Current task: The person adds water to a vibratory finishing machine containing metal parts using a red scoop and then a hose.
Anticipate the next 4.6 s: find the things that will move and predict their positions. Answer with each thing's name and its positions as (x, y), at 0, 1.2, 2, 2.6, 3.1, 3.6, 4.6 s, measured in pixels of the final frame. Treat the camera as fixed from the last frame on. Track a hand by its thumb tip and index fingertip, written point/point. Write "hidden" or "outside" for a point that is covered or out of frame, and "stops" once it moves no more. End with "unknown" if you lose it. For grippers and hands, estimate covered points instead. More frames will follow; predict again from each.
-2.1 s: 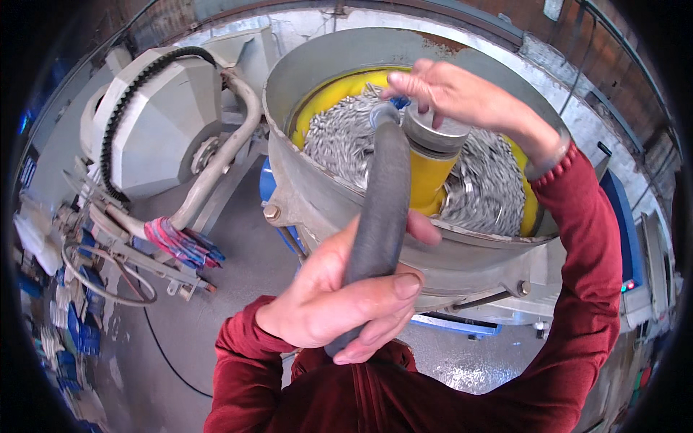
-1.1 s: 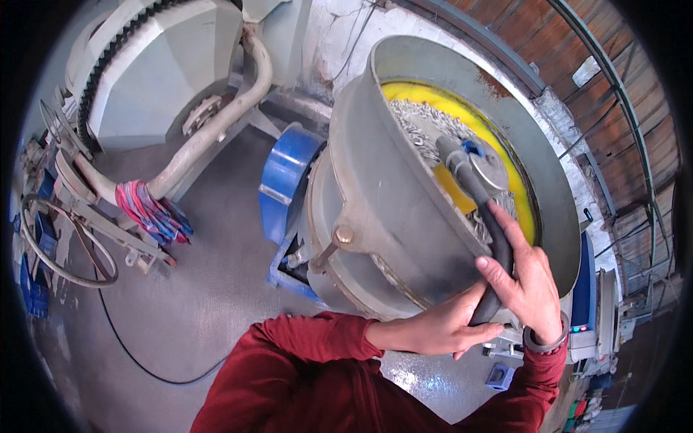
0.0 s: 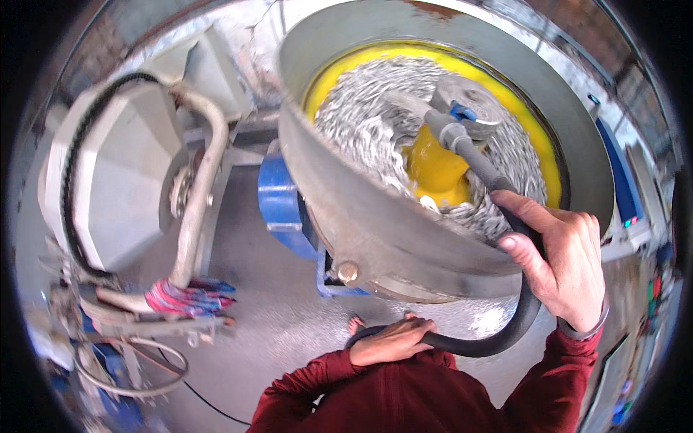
dark gray water hose with blue valve: (527, 303) (581, 281) (581, 279) (575, 273) (545, 269) (541, 252) (421, 335)
left hand: (429, 343)/(433, 332) (522, 376)/(538, 347) (521, 371)/(536, 345) (529, 367)/(534, 345) (523, 343)/(523, 326) (528, 337)/(526, 316) (327, 275)/(336, 279)
right hand: (502, 239)/(514, 204) (570, 221)/(576, 228) (581, 204)/(571, 223) (567, 221)/(558, 219) (560, 312)/(539, 195) (525, 283)/(531, 235) (587, 230)/(567, 171)

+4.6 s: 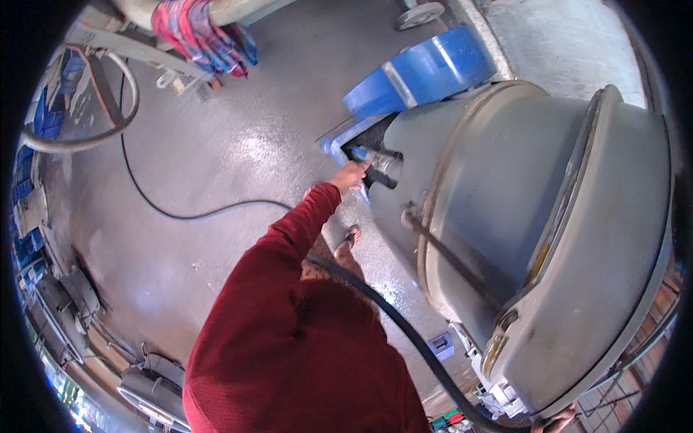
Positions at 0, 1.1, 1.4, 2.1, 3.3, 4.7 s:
dark gray water hose with blue valve: (406, 330) (409, 338) (414, 341) (503, 412) outside hidden
left hand: (365, 163)/(364, 172) (380, 140)/(380, 137) (378, 142)/(378, 136) (414, 353)/(428, 344) outside/(559, 432) (545, 428)/(536, 412)
right hand: (553, 427)/(576, 392) (556, 420)/(568, 402) (555, 418)/(569, 400) (553, 415)/(567, 389) (573, 372)/(582, 356) (582, 348)/(586, 335)

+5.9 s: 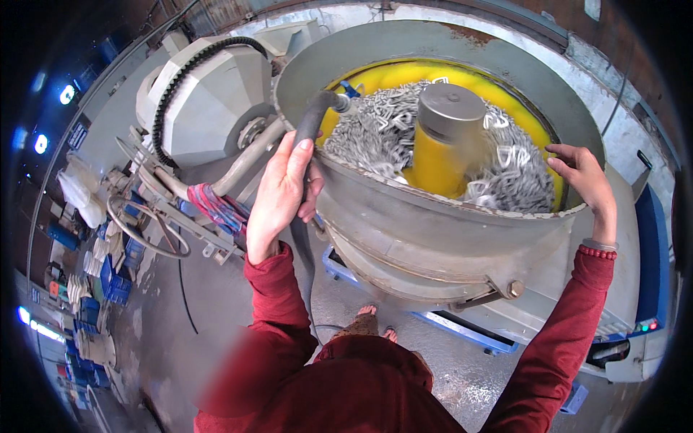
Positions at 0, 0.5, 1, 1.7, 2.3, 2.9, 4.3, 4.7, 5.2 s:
right hand: (551, 161)/(551, 149) (550, 164)/(551, 155) (549, 160)/(548, 151) (587, 122)/(582, 111) (553, 151)/(552, 141) (550, 154)/(548, 146) stops

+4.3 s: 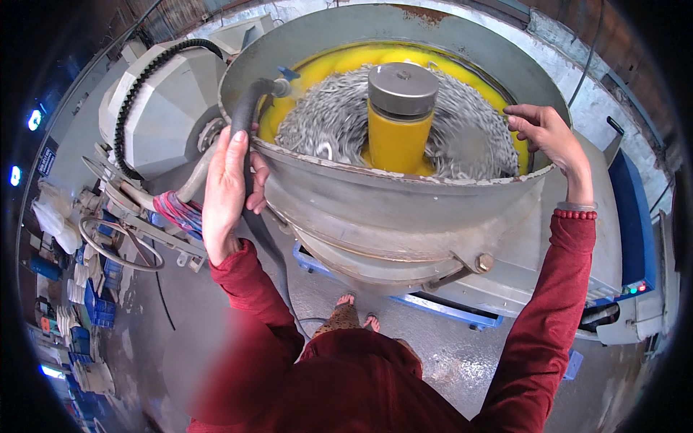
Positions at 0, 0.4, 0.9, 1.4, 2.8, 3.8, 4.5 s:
right hand: (511, 120)/(509, 114) (512, 120)/(509, 115) (511, 120)/(508, 116) (512, 119)/(509, 115) (512, 116)/(511, 105) (518, 107)/(530, 82) (517, 107)/(527, 83)

